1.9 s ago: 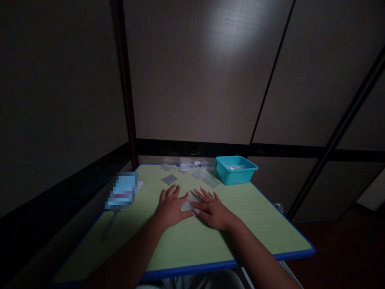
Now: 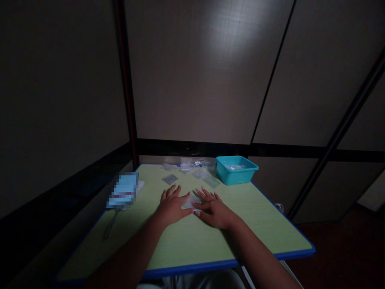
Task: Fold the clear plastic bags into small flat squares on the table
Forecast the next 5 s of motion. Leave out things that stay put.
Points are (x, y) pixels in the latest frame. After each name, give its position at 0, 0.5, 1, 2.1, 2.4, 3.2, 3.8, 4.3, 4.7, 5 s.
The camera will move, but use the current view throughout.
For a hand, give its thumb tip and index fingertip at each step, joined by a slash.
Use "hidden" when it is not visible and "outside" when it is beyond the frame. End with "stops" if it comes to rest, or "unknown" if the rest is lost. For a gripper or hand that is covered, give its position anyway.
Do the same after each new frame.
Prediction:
small clear plastic bag: (191, 202) (192, 203) (191, 202) (190, 201) (191, 202) (186, 195) (185, 191) stops
right hand: (198, 214)/(193, 203) (202, 206)/(197, 198) (205, 195)/(205, 196) (193, 195)/(196, 196) (195, 196)/(196, 199) (191, 188)/(192, 188) (192, 187)/(194, 190) (191, 188)/(193, 190) (190, 191)/(193, 190) (191, 185)/(191, 188)

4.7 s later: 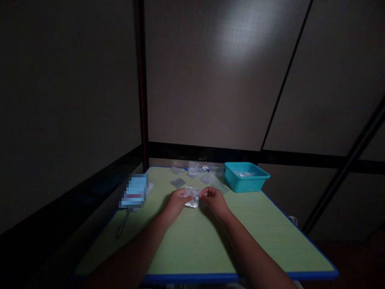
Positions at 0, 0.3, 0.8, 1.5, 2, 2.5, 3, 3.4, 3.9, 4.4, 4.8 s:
left hand: (196, 196)/(196, 193) (196, 196)/(195, 193) (196, 196)/(196, 191) (195, 192)/(194, 193) (192, 188)/(194, 190) (193, 191)/(194, 191) (197, 196)/(197, 194) (196, 195)/(197, 193) (194, 192)/(195, 194) stops

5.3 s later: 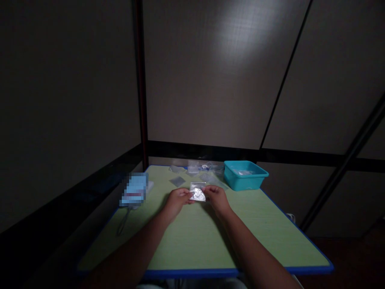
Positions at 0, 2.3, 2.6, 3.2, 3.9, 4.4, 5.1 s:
small clear plastic bag: (198, 192) hidden (239, 167) hidden hidden hidden hidden
large clear plastic bag: (207, 177) (207, 177) (207, 177) (203, 178) (196, 190) (194, 186) (193, 188)
left hand: (195, 193)/(193, 195) (199, 200)/(198, 208) (193, 196)/(195, 198) (185, 196)/(183, 185) (195, 186)/(196, 187) (176, 173)/(182, 180) (183, 178)/(181, 183)

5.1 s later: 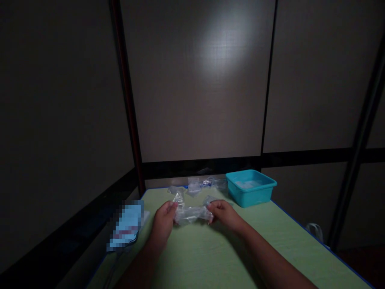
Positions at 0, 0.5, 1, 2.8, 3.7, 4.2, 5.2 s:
large clear plastic bag: (193, 214) (203, 237) (208, 241) (199, 205) (196, 219) (205, 221) (201, 215)
folded clear plastic square: (172, 206) (172, 206) (172, 206) (183, 228) (186, 228) stops
bunch of clear plastic bags: (196, 186) (197, 188) (183, 193) (173, 206) (182, 205) (189, 206) (189, 206)
left hand: (180, 203)/(179, 209) (187, 219)/(190, 221) (193, 232)/(197, 225) (173, 202)/(173, 206) (172, 199)/(175, 205) (184, 207)/(184, 209) (182, 210)/(178, 207)
right hand: (208, 204)/(210, 216) (208, 185)/(214, 178) (192, 205)/(193, 204) (196, 219)/(195, 206) (202, 215)/(207, 223) (207, 208)/(210, 214) (216, 198)/(219, 204)

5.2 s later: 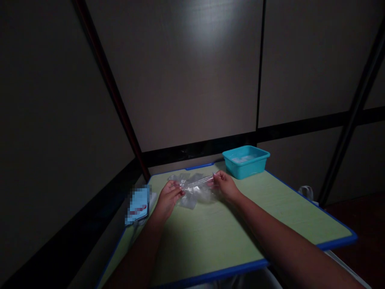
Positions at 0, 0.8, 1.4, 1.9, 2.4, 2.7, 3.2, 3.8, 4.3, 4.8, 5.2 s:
large clear plastic bag: (200, 189) (206, 207) (199, 207) (213, 201) (207, 218) (206, 221) (201, 211) (200, 212) (209, 228) (213, 225) (208, 217)
left hand: (183, 188)/(179, 186) (200, 192)/(198, 195) (179, 188)/(180, 194) (185, 186)/(197, 197) (204, 199)/(201, 189) (197, 193)/(198, 193) (186, 187)/(186, 191) (184, 186)/(186, 191) (203, 198)/(203, 203) (205, 202)/(202, 206) (184, 191)/(183, 193)
right hand: (213, 174)/(216, 179) (212, 175)/(207, 186) (211, 194)/(212, 193) (216, 174)/(217, 178) (210, 182)/(213, 187) (208, 188)/(210, 192) (211, 180)/(213, 185) (211, 185)/(213, 185) (207, 188)/(207, 188) (210, 183)/(213, 187) (216, 179)/(218, 182)

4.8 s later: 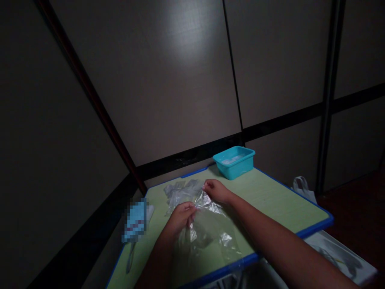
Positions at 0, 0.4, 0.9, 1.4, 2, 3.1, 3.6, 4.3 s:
large clear plastic bag: (208, 229) (203, 221) (205, 218) (201, 218) (203, 222) (204, 221) (209, 222) (210, 234)
left hand: (198, 207)/(197, 212) (178, 199)/(178, 202) (148, 195)/(156, 186) (163, 194)/(172, 192) (181, 202)/(180, 211) (187, 206)/(183, 199) (203, 225)/(198, 203) (194, 222)/(191, 205)
right hand: (202, 188)/(206, 191) (208, 183)/(211, 186) (210, 180)/(211, 184) (213, 183)/(214, 185) (210, 194)/(211, 195) (221, 189)/(219, 188) (206, 191)/(207, 186) (206, 228)/(196, 198)

